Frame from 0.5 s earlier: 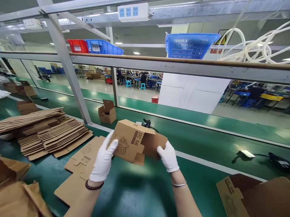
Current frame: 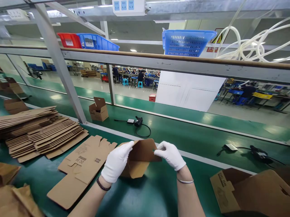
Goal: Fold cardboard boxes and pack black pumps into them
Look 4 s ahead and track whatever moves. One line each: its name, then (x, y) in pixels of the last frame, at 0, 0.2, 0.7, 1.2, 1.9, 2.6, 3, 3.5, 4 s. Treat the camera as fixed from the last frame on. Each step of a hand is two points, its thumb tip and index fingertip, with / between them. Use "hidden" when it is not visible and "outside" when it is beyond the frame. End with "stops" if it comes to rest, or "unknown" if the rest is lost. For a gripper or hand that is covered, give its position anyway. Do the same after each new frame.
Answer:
brown cardboard box: (138, 158) (134, 151) (127, 148) stops
black pump with cable: (261, 155) (261, 155) (261, 155) (261, 155) (230, 147) (199, 139) (156, 158) (138, 172) (129, 185)
left hand: (128, 148)/(133, 141) (122, 143)/(123, 137) (116, 145)/(106, 134) (141, 171)/(142, 159) (151, 186)/(152, 189) unknown
right hand: (155, 152)/(156, 151) (167, 139)/(168, 135) (189, 144)/(195, 144) (184, 141)/(185, 139) (174, 148)/(175, 146) (193, 136)/(193, 137) (164, 166)/(163, 171) (166, 175)/(162, 178) (146, 165)/(147, 162)

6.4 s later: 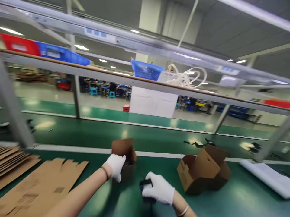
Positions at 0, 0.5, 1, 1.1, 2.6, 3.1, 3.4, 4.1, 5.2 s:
brown cardboard box: (126, 157) (126, 161) (125, 164) (125, 165) (124, 161) (124, 159) (126, 159) (110, 150) (79, 128)
black pump with cable: (146, 186) (126, 169) (122, 169) (122, 171) hidden hidden hidden (123, 184) hidden
brown cardboard box: (41, 187) (41, 187) (41, 187) (41, 187) (41, 187) (41, 187) (41, 187) (41, 187) (32, 204)
left hand: (115, 184)/(124, 162) (117, 181)/(120, 173) (118, 178)/(117, 174) (118, 174)/(116, 172) (123, 169)/(129, 165) (115, 187)/(116, 183) (130, 183)/(128, 177) (108, 194)/(110, 178) outside/(35, 205)
right hand: (143, 197)/(144, 187) (130, 170)/(126, 167) (125, 165)/(126, 161) (125, 165)/(125, 162) (121, 172)/(120, 168) unknown

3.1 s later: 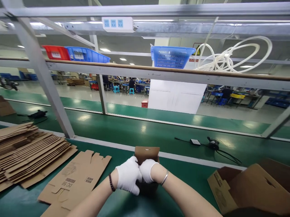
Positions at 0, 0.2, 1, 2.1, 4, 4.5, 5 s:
brown cardboard box: (147, 169) (151, 166) (120, 157) (95, 131) stops
brown cardboard box: (76, 181) (76, 181) (76, 181) (70, 190) (121, 202) (134, 186) (136, 179)
left hand: (137, 188)/(139, 184) (152, 186)/(150, 179) (131, 196)/(133, 178) (92, 216)/(75, 187) (115, 171)/(115, 163) (126, 174)/(130, 174) (125, 171)/(133, 175)

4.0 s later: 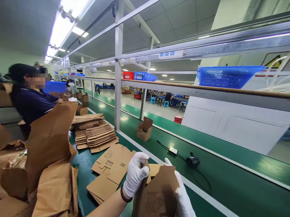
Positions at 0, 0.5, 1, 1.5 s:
brown cardboard box: (156, 190) (169, 183) (171, 179) (172, 177)
left hand: (149, 166)/(148, 161) (156, 175)/(158, 178) (155, 173)/(161, 181) (165, 193)/(165, 175)

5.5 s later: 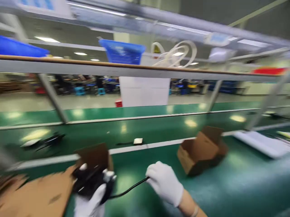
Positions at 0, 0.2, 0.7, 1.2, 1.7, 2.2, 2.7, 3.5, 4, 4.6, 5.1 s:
brown cardboard box: (95, 164) (95, 164) (95, 164) (95, 164) (98, 168) (114, 168) (115, 166) (111, 167) (109, 168) (106, 171) (105, 172)
black pump with cable: (93, 181) (97, 185) (118, 216) (105, 197) (109, 168) (117, 168) (117, 176) (118, 172) (115, 184) (111, 175) (109, 176)
left hand: (105, 175)/(94, 165) (102, 188)/(98, 168) outside (116, 211)/(108, 179) (95, 189)/(87, 151) (112, 183)/(98, 154) (114, 181)/(100, 154) (109, 189)/(110, 179) (115, 184)/(114, 179) (110, 188)/(105, 182) (101, 173)/(103, 177)
right hand: (144, 182)/(147, 184) (139, 185)/(142, 190) (107, 205)/(120, 190) outside/(101, 185) (112, 170)/(105, 154) (113, 176)/(109, 172) (102, 182)/(108, 176) (146, 171)/(145, 170) (113, 189)/(106, 186) (113, 172)/(115, 168) (112, 163)/(112, 163)

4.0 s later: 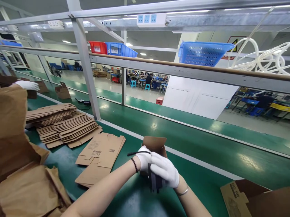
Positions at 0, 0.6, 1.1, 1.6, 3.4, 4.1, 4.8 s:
brown cardboard box: (153, 154) (153, 155) (153, 155) (154, 153) (162, 124) stops
black pump with cable: (153, 169) (150, 159) (149, 159) (148, 158) hidden hidden hidden
brown cardboard box: (100, 158) (100, 158) (100, 158) (100, 158) (137, 147) (157, 158) (159, 164)
left hand: (151, 169)/(151, 164) (148, 169)/(145, 162) (144, 153)/(144, 157) (150, 166)/(143, 163) (129, 169)/(119, 149) (152, 158)/(154, 154) (149, 145)/(144, 150)
right hand: (152, 172)/(148, 166) (151, 158)/(152, 156) (152, 150)/(152, 151) (152, 163)/(147, 160) unknown

